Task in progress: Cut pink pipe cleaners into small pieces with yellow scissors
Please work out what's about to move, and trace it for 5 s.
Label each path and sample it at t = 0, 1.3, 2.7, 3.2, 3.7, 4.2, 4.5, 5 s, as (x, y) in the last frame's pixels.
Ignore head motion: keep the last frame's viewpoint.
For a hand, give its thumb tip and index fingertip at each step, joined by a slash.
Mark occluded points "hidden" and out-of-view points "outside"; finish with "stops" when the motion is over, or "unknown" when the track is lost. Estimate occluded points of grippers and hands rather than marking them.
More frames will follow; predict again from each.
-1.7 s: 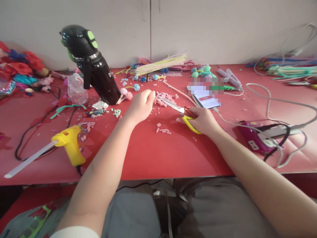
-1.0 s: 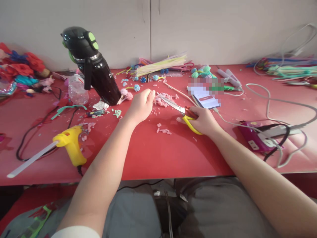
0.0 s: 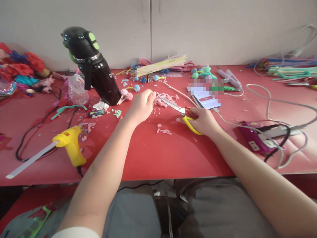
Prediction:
left hand: (156, 91)/(151, 103) (156, 91)/(150, 103) (154, 90)/(151, 103) (154, 92)/(152, 104) (164, 111)/(154, 122) (145, 103)/(148, 104) (147, 104)/(149, 104) (149, 99)/(149, 99)

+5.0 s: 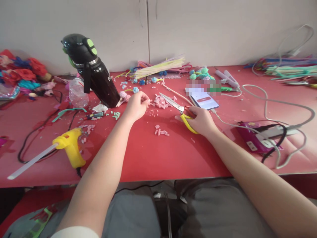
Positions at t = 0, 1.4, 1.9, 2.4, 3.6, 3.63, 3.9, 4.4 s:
short pink pipe cleaner piece: (150, 102) (153, 98) stops
left hand: (147, 101)/(147, 101) (152, 96)/(149, 107) stops

